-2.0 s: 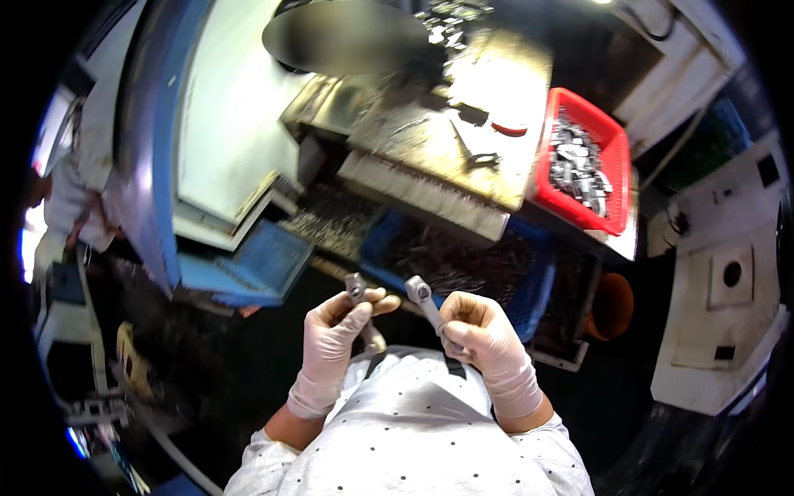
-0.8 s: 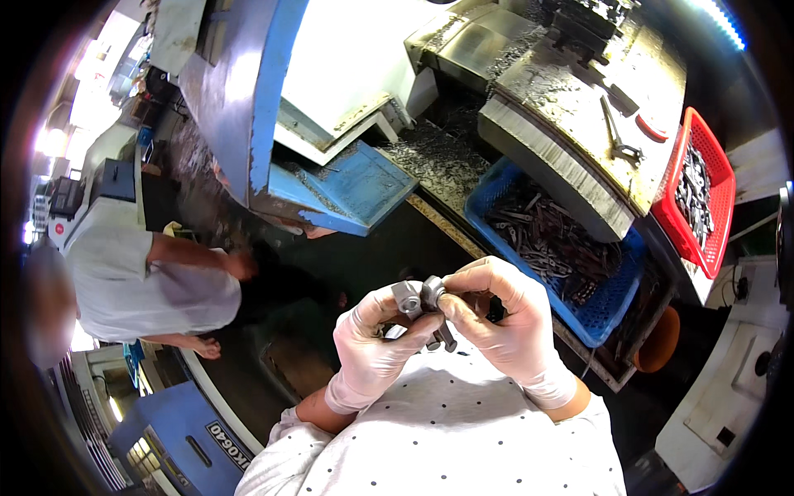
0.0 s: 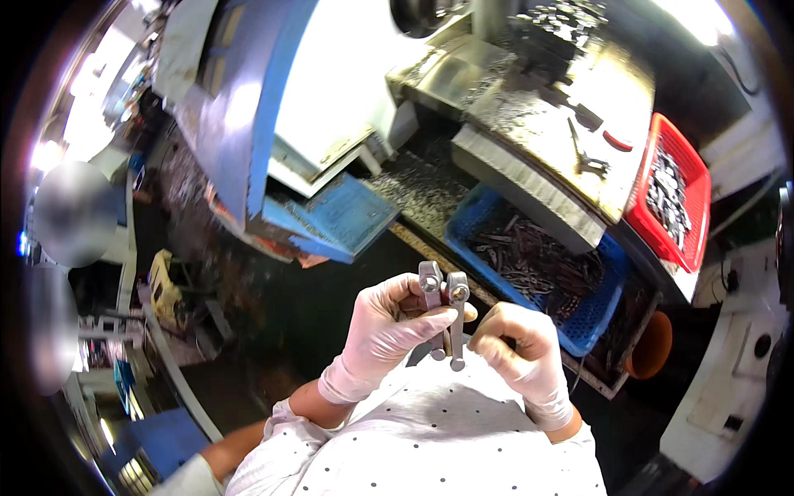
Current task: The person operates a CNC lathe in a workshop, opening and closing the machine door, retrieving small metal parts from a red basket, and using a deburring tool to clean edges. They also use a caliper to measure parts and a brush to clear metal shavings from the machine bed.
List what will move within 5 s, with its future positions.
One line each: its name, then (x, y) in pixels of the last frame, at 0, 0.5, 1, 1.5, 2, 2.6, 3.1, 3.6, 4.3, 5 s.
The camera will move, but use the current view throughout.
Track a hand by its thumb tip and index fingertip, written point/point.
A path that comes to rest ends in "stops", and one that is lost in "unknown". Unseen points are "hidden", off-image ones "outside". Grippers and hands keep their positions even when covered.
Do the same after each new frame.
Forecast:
small metal lever part: (433, 304) (544, 312) (535, 436) (555, 453) (577, 454) (554, 465) (544, 450) (552, 383) (657, 218) hidden
small metal lever part: (458, 317) (624, 344) (570, 472) (586, 494) hidden hidden hidden hidden hidden hidden
blue sliding lathe door: (236, 99) (236, 99) (236, 99) (236, 99) (236, 99) (236, 99) (236, 99) (236, 99) (236, 99) (265, 27)
left hand: (450, 313)/(448, 292) (544, 335)/(551, 323) (532, 456)/(529, 445) (551, 469)/(554, 456) (576, 469)/(584, 459) (556, 481)/(594, 445) (567, 456)/(579, 446) (561, 381)/(580, 366) (311, 266)/(294, 222) (271, 210)/(241, 181)
right hand: (470, 343)/(482, 343) (513, 352)/(509, 368) (502, 449)/(484, 454) (539, 475)/(524, 466) (543, 472)/(532, 460) (519, 471)/(501, 477) (508, 452)/(499, 470) (529, 399)/(521, 399) (661, 221)/(648, 223) (537, 224)/(541, 223)

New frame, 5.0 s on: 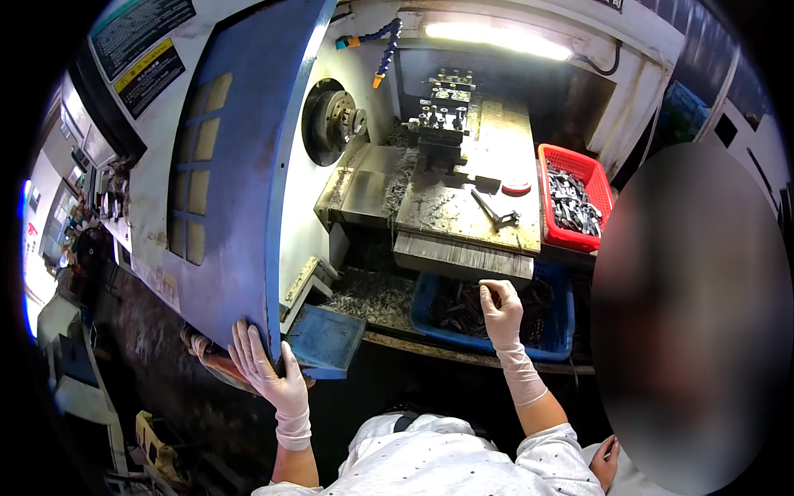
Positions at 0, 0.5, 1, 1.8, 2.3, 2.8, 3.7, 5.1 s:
blue sliding lathe door: (236, 186) (241, 195) (237, 216) (228, 183) (206, 182) stops
red T-handle hex key: (516, 188) (516, 188) (516, 188) (516, 188) (516, 188) (516, 188) (513, 191) (601, 335)
left hand: (277, 346)/(249, 327) (278, 358)/(262, 334) (287, 366)/(249, 351) (241, 346)/(211, 329) (224, 368)/(194, 348) (404, 320)/(387, 288) (393, 246)/(399, 222) (551, 350)/(556, 329)
right hand: (484, 282)/(487, 280) (491, 312)/(492, 308) (291, 364)/(318, 304) (246, 342)/(260, 299) (376, 352)/(385, 317) (529, 358)/(536, 344) (518, 184)/(516, 183) (596, 341)/(597, 325)

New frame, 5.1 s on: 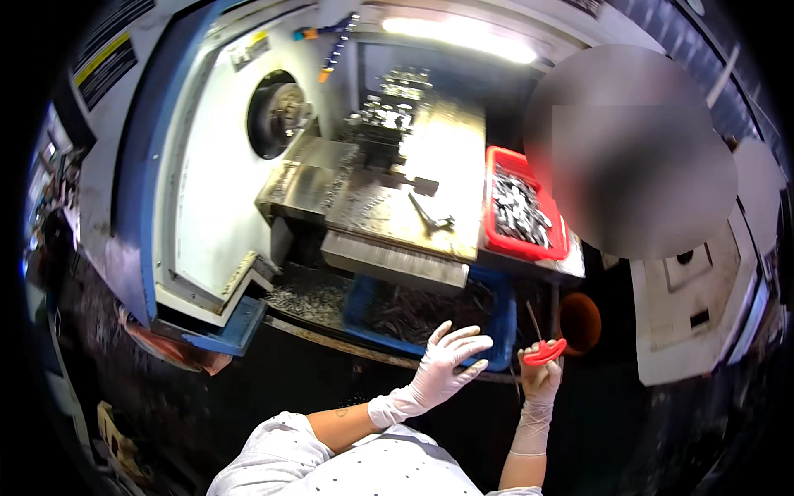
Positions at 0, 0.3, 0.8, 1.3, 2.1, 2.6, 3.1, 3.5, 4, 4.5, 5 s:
red T-handle hex key: (543, 352) (519, 296) (464, 197) (461, 200) (471, 336) (408, 369) (280, 406) (241, 403) (200, 433) (200, 435) (213, 398)
air blow gun with hose: hidden hidden hidden hidden hidden (510, 324) (559, 341) (295, 435) (213, 441) (198, 422) (217, 413)
left hand: (484, 366)/(489, 344) (393, 338)/(396, 324) (319, 309)/(319, 298) (340, 312)/(345, 301) (461, 335)/(470, 329) (404, 362)/(407, 354) (278, 395)/(280, 392) (225, 401)/(231, 393) (194, 430)/(194, 425) (196, 428)/(194, 423) (202, 391)/(203, 388)
right hand: (538, 358)/(540, 340) (511, 307)/(525, 290) (476, 209)/(475, 197) (483, 213)/(472, 199) (470, 357)/(480, 346) (501, 334)/(522, 318) (541, 349)/(544, 343) (307, 445)/(306, 430) (215, 448)/(226, 438) (202, 433)/(213, 423) (223, 425)/(233, 414)

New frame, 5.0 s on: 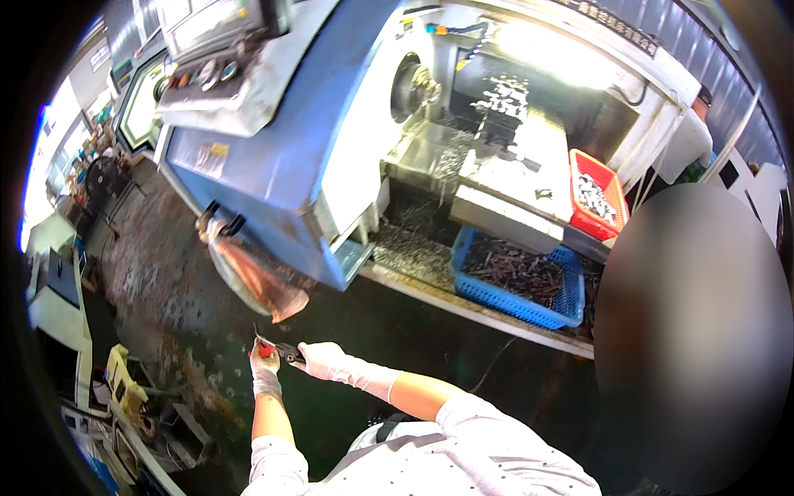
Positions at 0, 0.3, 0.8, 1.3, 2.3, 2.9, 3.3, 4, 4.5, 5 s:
red T-handle hex key: (264, 350) (288, 366) (305, 440) (287, 416) (290, 404) (290, 412) (290, 404) (289, 404) (286, 384) (297, 392)
air blow gun with hose: (288, 353) (405, 282) (488, 127) (492, 131) (494, 129) (491, 126) (489, 126) (486, 125) (611, 322) (578, 311)
left hand: (254, 341)/(256, 338) (282, 356)/(283, 355) (298, 430)/(301, 431) (285, 412)/(288, 414) (289, 401)/(292, 403) (292, 406)/(296, 408) (292, 402)/(296, 404) (298, 406)/(302, 409) (286, 376)/(290, 379) (297, 381)/(299, 380)
right hand: (293, 366)/(305, 357) (402, 290)/(404, 285) (482, 117)/(483, 129) (479, 117)/(479, 133) (485, 108)/(490, 127) (484, 108)/(489, 126) (481, 110)/(486, 127) (480, 116)/(483, 134) (597, 317)/(605, 319) (568, 315)/(580, 320)

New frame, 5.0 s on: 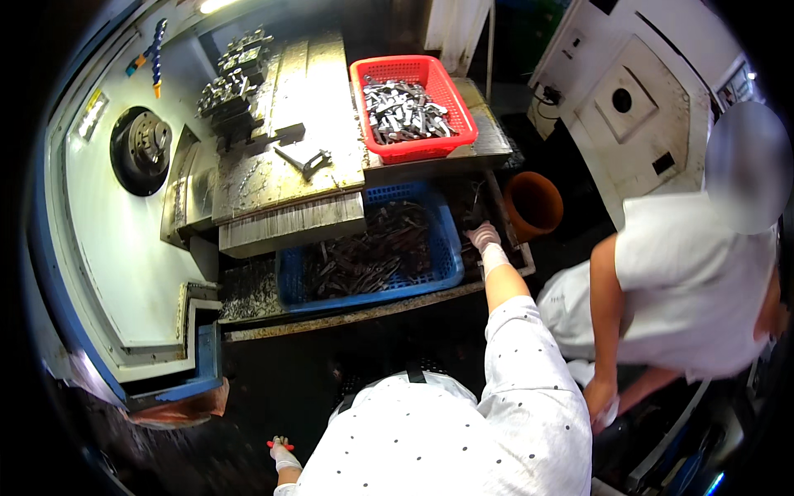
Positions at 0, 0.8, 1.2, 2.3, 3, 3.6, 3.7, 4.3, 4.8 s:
red T-handle hex key: (280, 445) (328, 308) (374, 276) (257, 162) (254, 147) (188, 80) (187, 87) (201, 85) (200, 87)
left hand: (273, 437)/(275, 435) (339, 318)/(322, 303) (385, 286)/(371, 272) (243, 236)/(227, 219) (231, 207)/(224, 194) (200, 149)/(202, 143) (204, 136)/(208, 129) (207, 127)/(210, 117) (207, 126)/(211, 117)
right hand: (465, 232)/(484, 228) (389, 282)/(375, 263) (406, 280)/(404, 273) (277, 168)/(263, 167) (263, 148)/(274, 148) (190, 81)/(194, 74) (190, 89)/(193, 80) stops

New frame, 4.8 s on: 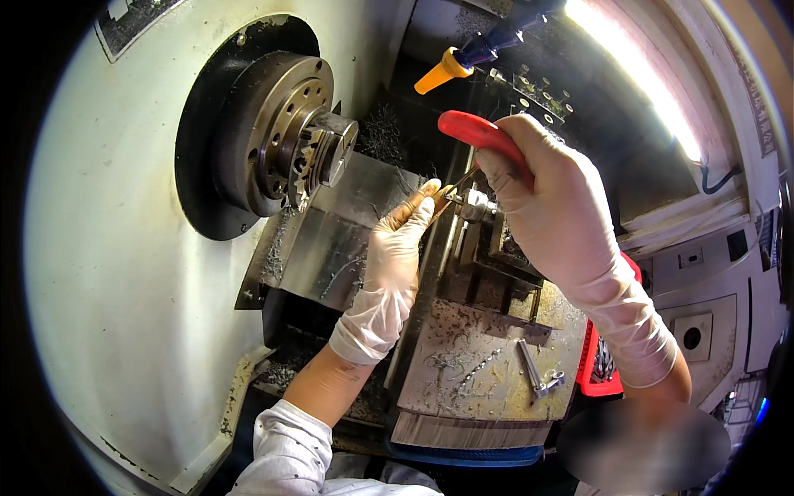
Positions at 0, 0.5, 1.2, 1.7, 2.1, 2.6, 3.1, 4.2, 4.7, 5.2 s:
red T-handle hex key: (485, 140) (478, 153) (500, 139) (484, 145) (490, 136) (458, 125) (426, 131) (440, 167) (423, 149) (422, 147)
left hand: (428, 200)/(437, 184) (423, 199)/(435, 183) (420, 201)/(433, 189) (419, 200)/(431, 185) (426, 201)/(433, 184) (427, 195)/(435, 175) (400, 138)/(428, 123) (421, 98)/(457, 103) (439, 94)/(445, 99) (435, 117)/(447, 128)
right hand: (490, 161)/(502, 142) (489, 173)/(503, 160) (500, 156)/(513, 150) (488, 166)/(506, 159) (482, 158)/(497, 171) (457, 151)/(492, 144) (446, 155)/(461, 156) (441, 171)/(456, 154) (443, 151)/(474, 134) (443, 93)/(462, 127)

